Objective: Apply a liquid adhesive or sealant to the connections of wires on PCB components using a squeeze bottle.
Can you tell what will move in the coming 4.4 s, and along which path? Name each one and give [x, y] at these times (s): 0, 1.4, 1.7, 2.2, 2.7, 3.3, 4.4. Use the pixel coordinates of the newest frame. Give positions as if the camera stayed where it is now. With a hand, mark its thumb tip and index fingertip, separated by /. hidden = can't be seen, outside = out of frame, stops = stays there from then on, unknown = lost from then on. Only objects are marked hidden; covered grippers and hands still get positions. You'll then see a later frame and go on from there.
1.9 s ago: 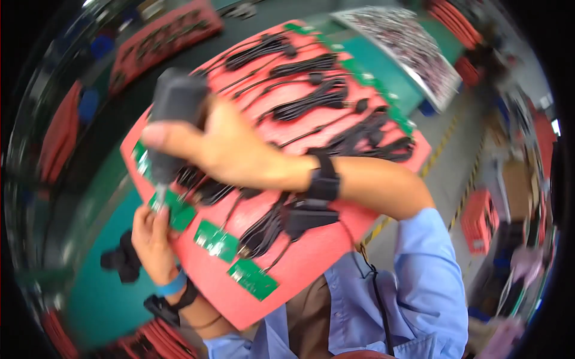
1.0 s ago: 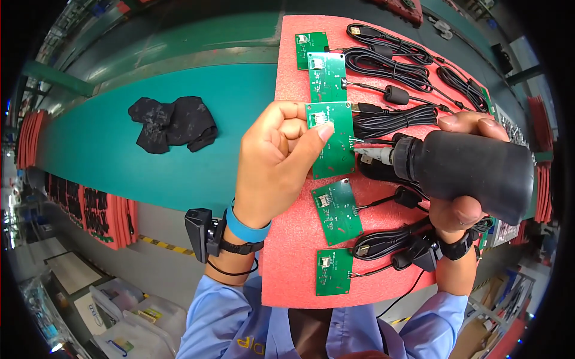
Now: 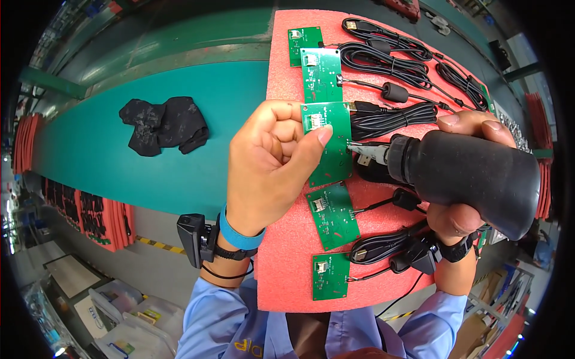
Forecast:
black squeeze bottle: [465, 174] [463, 174] [465, 172] [465, 165] [463, 162] [466, 166] [462, 177]
green circuit board with cable: [327, 144] hidden [342, 143] [348, 141] [343, 142] [343, 142] [333, 150]
right hand: [457, 268]/[486, 116] [450, 264]/[480, 114] [453, 266]/[482, 114] [457, 255]/[482, 106] [452, 250]/[477, 104] [455, 254]/[481, 106] [451, 264]/[481, 117]

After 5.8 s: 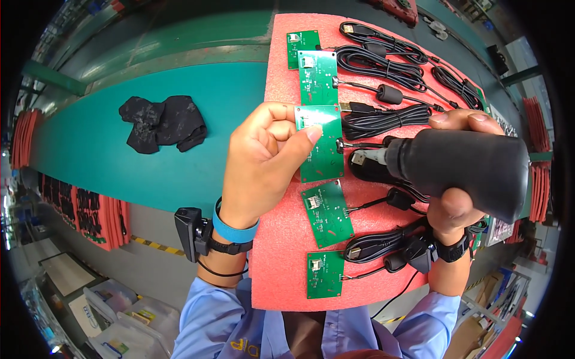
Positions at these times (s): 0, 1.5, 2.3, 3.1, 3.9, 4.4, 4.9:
black squeeze bottle: [456, 168] [469, 137] [478, 148] [380, 105] [471, 127] [523, 158] [486, 169]
black cloth: [164, 122] [155, 134] [183, 117] [232, 163] [178, 155] [154, 139] [156, 142]
green circuit board with cable: [320, 144] [324, 161] stops
left hand: [315, 128]/[308, 116] [144, 137]/[134, 123] [153, 113]/[152, 122] [176, 191]/[190, 169] [74, 178]/[70, 176] [131, 148]/[118, 133] [329, 253]/[308, 216]
right hand: [448, 228]/[467, 107] [511, 128]/[480, 115] [521, 145]/[492, 126] [454, 87]/[345, 77] [532, 104]/[467, 82] unknown

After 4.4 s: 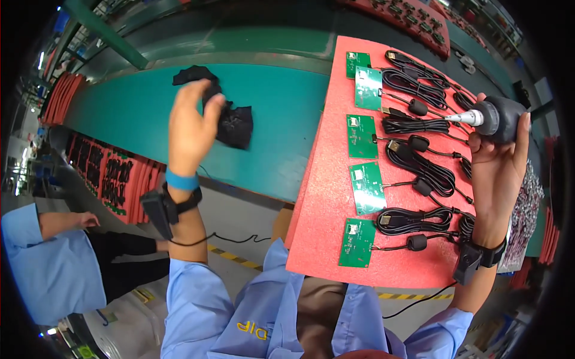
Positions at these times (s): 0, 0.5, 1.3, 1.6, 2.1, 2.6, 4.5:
black squeeze bottle: [497, 119] [478, 140] [483, 151] [485, 166] [466, 183] [458, 187] [453, 178]
left hand: [219, 98]/[210, 85] [365, 199]/[353, 162] [377, 184]/[368, 165] [373, 169]/[366, 159] [368, 169]/[361, 157] stops
right hand: [523, 118]/[498, 100] [502, 132]/[476, 119] [510, 147]/[488, 127] [509, 174]/[486, 134] [477, 206]/[472, 142] [457, 228]/[471, 148] [457, 224]/[461, 142]

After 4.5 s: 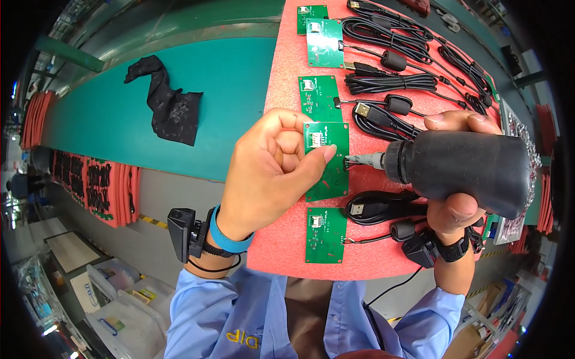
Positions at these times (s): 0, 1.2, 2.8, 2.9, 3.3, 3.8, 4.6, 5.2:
right hand: [461, 246]/[468, 109] [456, 258]/[469, 116] [465, 246]/[471, 114] unknown

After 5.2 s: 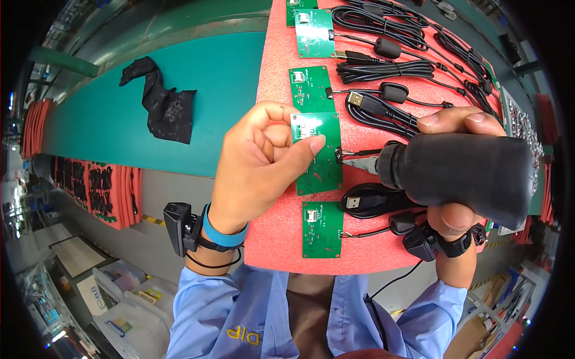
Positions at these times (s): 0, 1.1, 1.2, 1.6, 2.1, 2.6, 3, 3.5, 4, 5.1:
black squeeze bottle: [456, 172] [483, 98] [491, 105] [494, 123] [488, 213] [421, 289] [401, 296] [394, 292] stops
green circuit board with cable: [323, 230] [323, 230] [323, 230] [326, 241] [307, 228] [309, 225] stops
left hand: [314, 141]/[301, 122] [284, 234]/[268, 200] [313, 252]/[302, 217] [331, 266]/[319, 235] [310, 237]/[309, 226] [309, 228]/[299, 230] [309, 232]/[302, 224] stops
right hand: [439, 264]/[465, 109] [518, 94]/[487, 73] [527, 102]/[495, 74] [534, 122]/[496, 85] [523, 246]/[503, 141] [414, 346]/[455, 254] [393, 351]/[429, 273] [387, 345]/[415, 269] [383, 351]/[424, 265] [376, 348]/[428, 255]

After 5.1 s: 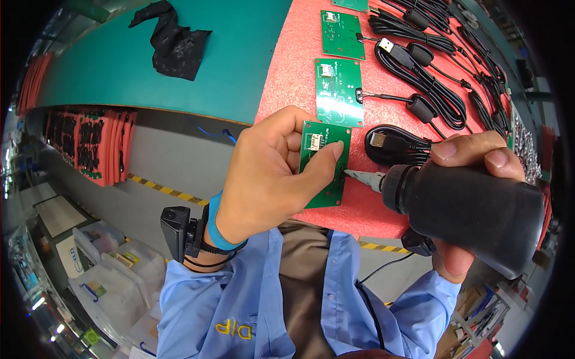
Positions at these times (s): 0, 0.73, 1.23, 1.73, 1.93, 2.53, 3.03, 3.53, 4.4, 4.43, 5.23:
black squeeze bottle: [464, 209] [463, 217] [469, 207] [469, 203] [470, 204] [469, 210] [469, 216] [463, 228] [525, 129] [528, 131] [539, 254]
black cloth: [175, 42] [175, 42] [175, 42] [175, 42] [175, 42] [175, 42] [175, 42] [175, 42] [175, 42] [175, 42] [178, 29]
right hand: [426, 307]/[501, 139] [425, 307]/[499, 160] [436, 307]/[508, 145] [434, 301]/[505, 143] [435, 302]/[506, 144] [437, 310]/[508, 149] [434, 315]/[508, 154] [425, 318]/[505, 171] [542, 128]/[523, 94] [544, 130]/[525, 96] unknown

